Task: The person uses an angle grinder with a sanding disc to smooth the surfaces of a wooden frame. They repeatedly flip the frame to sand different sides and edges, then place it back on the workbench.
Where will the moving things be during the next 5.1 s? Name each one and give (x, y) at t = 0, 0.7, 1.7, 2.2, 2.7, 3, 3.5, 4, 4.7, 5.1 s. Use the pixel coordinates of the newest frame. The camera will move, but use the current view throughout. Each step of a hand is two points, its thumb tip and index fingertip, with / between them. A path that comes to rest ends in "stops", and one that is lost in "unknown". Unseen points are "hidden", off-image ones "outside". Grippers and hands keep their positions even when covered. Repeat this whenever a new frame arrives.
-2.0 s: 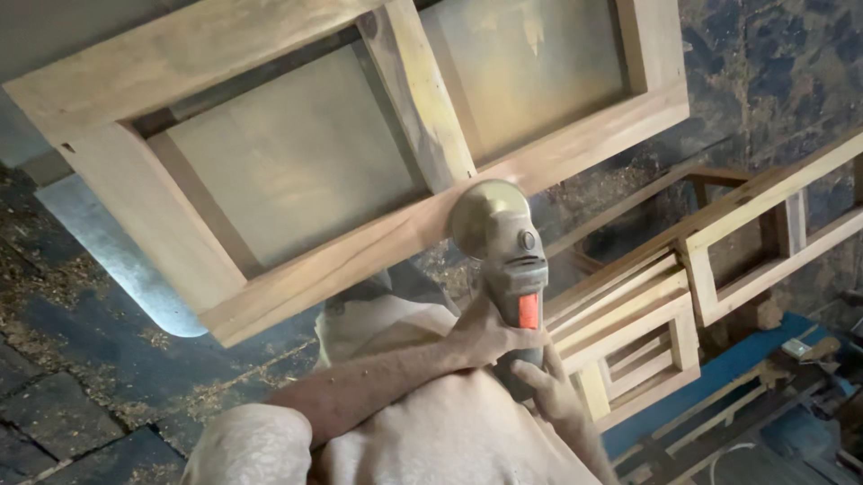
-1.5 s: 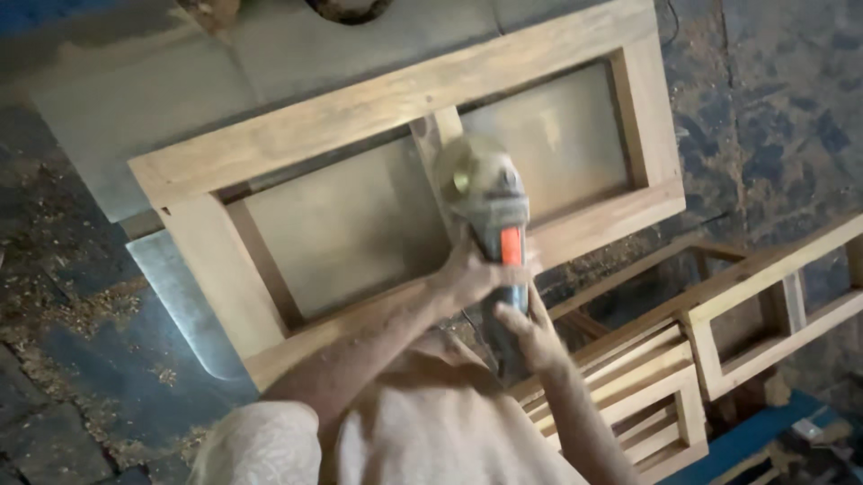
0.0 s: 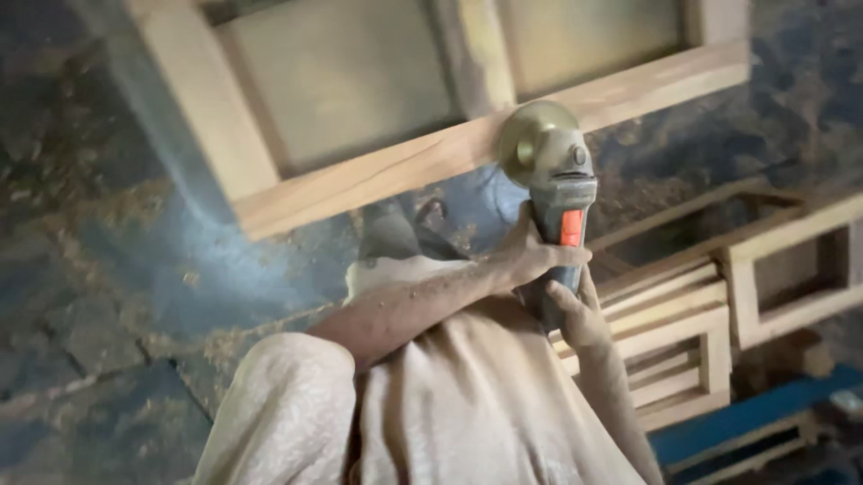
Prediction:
angle grinder with orange switch: (558, 205) (334, 252) (607, 154) (774, 94) (732, 143) (657, 170) (443, 232) (302, 266) (438, 222) (306, 214)
left hand: (583, 256)/(549, 204) (366, 285)/(338, 242) (648, 187)/(616, 148) (828, 125)/(778, 82) (775, 176)/(729, 129) (697, 205)/(654, 159) (475, 266)/(433, 227) (330, 284)/(303, 258) (467, 243)/(418, 220) (324, 210)/(296, 208)
right hand: (552, 287)/(557, 253) (383, 315)/(381, 264) (620, 230)/(613, 192) (759, 169)/(742, 143) (720, 215)/(703, 194) (653, 240)/(638, 219) (478, 294)/(469, 254) (360, 315)/(352, 265) (505, 261)/(496, 217) (391, 233)/(367, 192)

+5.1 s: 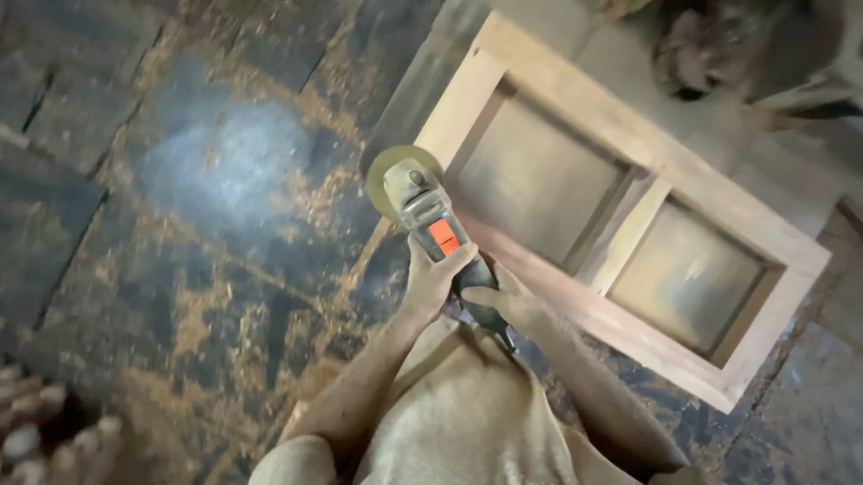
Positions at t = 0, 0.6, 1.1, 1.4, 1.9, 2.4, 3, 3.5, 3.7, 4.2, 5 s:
angle grinder with orange switch: (436, 232) (517, 69) (519, 102) (489, 145) (436, 208) (527, 75) (631, 157) (720, 218) (761, 239) (832, 287) (783, 371)
left hand: (470, 245)/(444, 224) (549, 76)/(534, 72) (550, 110)/(511, 92) (516, 152)/(479, 133) (477, 227)/(459, 197) (558, 86)/(534, 63) (655, 178)/(634, 147) (744, 243)/(734, 208) (785, 266)/(775, 232) (852, 314)/(828, 279) (821, 411)/(803, 375)
right hand: (467, 296)/(471, 254) (527, 138)/(530, 122) (537, 164)/(530, 151) (511, 205)/(504, 190) (475, 263)/(461, 210) (531, 141)/(541, 122) (621, 213)/(621, 192) (702, 266)/(695, 247) (736, 284)/(729, 266) (803, 321)/(786, 307) (737, 401)/(728, 389)

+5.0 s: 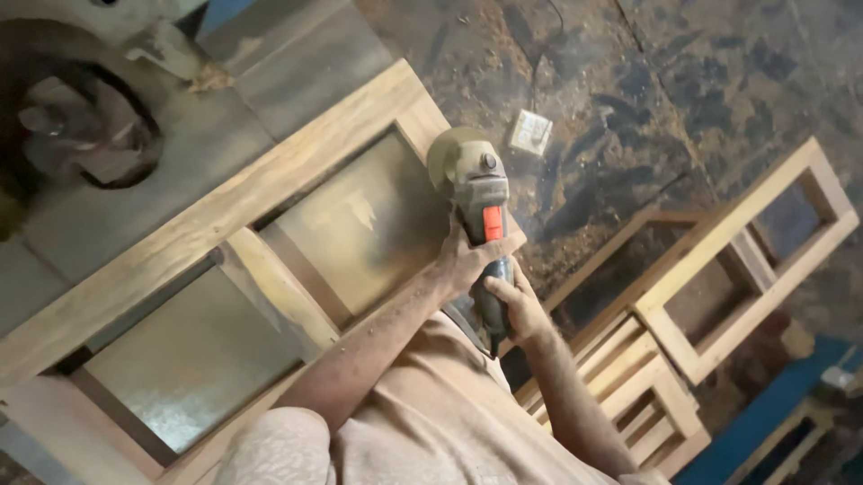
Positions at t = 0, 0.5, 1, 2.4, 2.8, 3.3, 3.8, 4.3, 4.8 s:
angle grinder with orange switch: (483, 218) (516, 305) (455, 197) (246, 275) (151, 340) (42, 411) (1, 419) (74, 359) (191, 280)
left hand: (514, 239)/(493, 203) (537, 342)/(509, 280) (476, 219)/(449, 182) (263, 287)/(244, 260) (161, 352)/(144, 322) (47, 422)/(44, 397) (15, 420)/(12, 399) (77, 366)/(58, 344) (207, 288)/(180, 266)
right hand: (490, 279)/(488, 260) (504, 367)/(507, 336) (448, 259)/(456, 235) (284, 330)/(285, 295) (203, 386)/(205, 350) (107, 450)/(116, 397) (62, 458)/(74, 398) (142, 392)/(146, 350) (241, 328)/(243, 293)

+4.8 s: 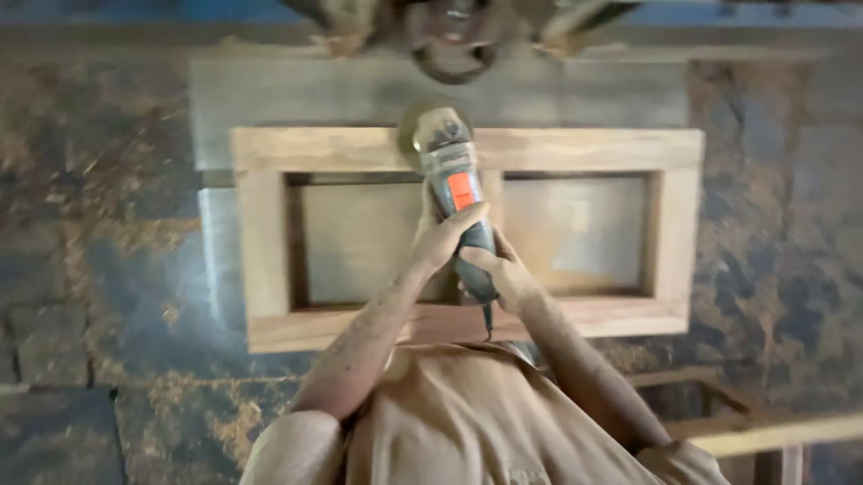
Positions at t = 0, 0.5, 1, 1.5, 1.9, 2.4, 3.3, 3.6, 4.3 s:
angle grinder with orange switch: (456, 189) (577, 187) (700, 183) (715, 220) (696, 297) (699, 224) (687, 324) (673, 379) (492, 397)
left hand: (479, 205)/(452, 172) (604, 204)/(579, 168) (727, 206)/(696, 168) (750, 249)/(718, 202) (732, 336)/(713, 279) (720, 253)/(695, 205) (709, 364)/(690, 310) (695, 425)/(665, 349) (509, 444)/(484, 375)
right hand: (467, 251)/(468, 223) (577, 247)/(574, 219) (683, 238)/(667, 222) (694, 274)/(693, 249) (668, 351)/(657, 330) (672, 280)/(666, 263) (656, 374)/(662, 348) (642, 426)/(630, 401) (485, 459)/(487, 420)

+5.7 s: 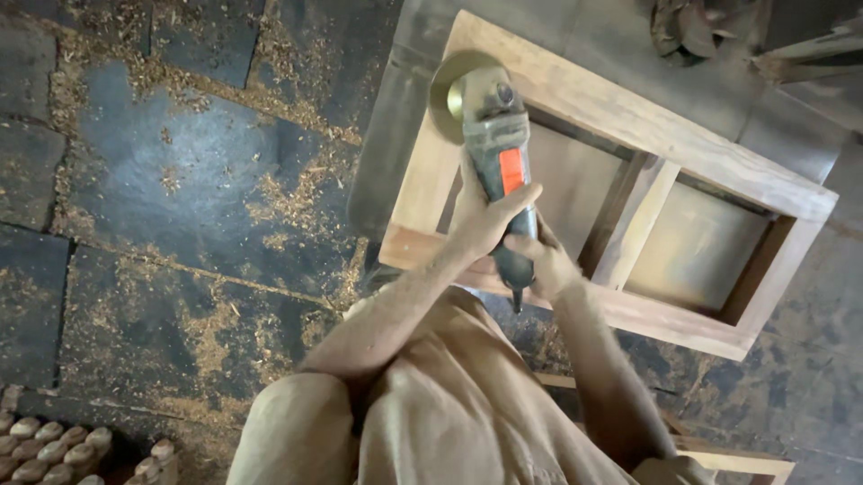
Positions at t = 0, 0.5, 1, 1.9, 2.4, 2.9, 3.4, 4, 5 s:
angle grinder with orange switch: (499, 164) (461, 246) (449, 280) (504, 163) (494, 206) (492, 245) (440, 309) (643, 303) outside
two-opening wooden frame: (638, 224) (638, 224) (638, 224) (638, 224) (638, 224) (638, 224) (638, 224) (638, 224) (706, 212)
left hand: (531, 188)/(485, 146) (495, 273)/(460, 229) (485, 305)/(448, 262) (540, 178)/(514, 157) (533, 220)/(506, 198) (533, 253)/(511, 234) (481, 322)/(452, 296) (560, 324)/(552, 278) (664, 269)/(663, 251)
right hand: (511, 240)/(510, 200) (481, 316)/(485, 268) (480, 348)/(479, 294) (543, 234)/(523, 182) (538, 271)/(517, 216) (540, 304)/(511, 245) (502, 368)/(474, 302) (610, 390)/(617, 332) outside

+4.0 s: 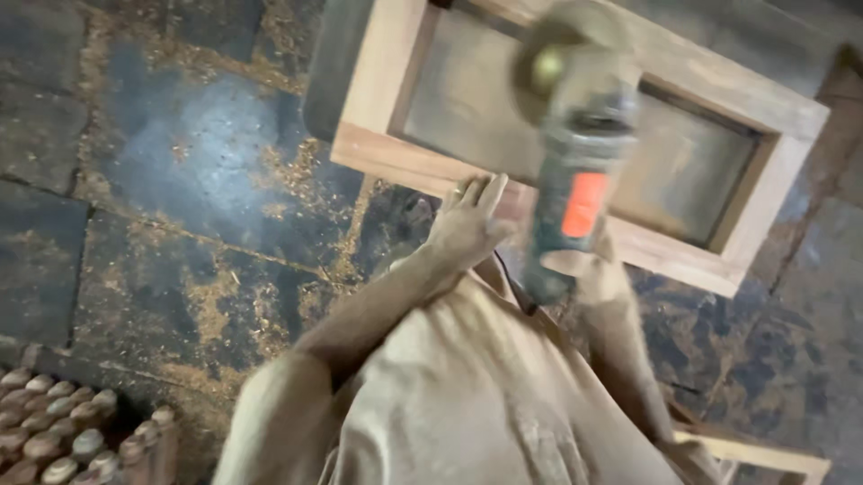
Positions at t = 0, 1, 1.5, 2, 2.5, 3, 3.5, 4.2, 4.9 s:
angle grinder with orange switch: (577, 168) outside outside outside outside outside outside (669, 415) (607, 148)
two-opening wooden frame: (593, 135) (661, 100) (621, 112) (576, 98) (569, 81) (624, 99) (635, 96) (592, 143) (611, 102)
left hand: (506, 217)/(500, 172) (603, 140)/(603, 124) (585, 136)/(583, 114) (528, 127)/(575, 89) (531, 108)/(574, 81) (526, 131)/(581, 84) (518, 146)/(587, 76) (488, 226)/(524, 190) (632, 163)/(612, 140)
right hand: (545, 265)/(555, 209) outside/(648, 466) outside/(653, 467) outside/(650, 473) outside/(663, 475) outside/(667, 476) outside/(674, 479) (625, 452)/(635, 415) (593, 203)/(592, 169)

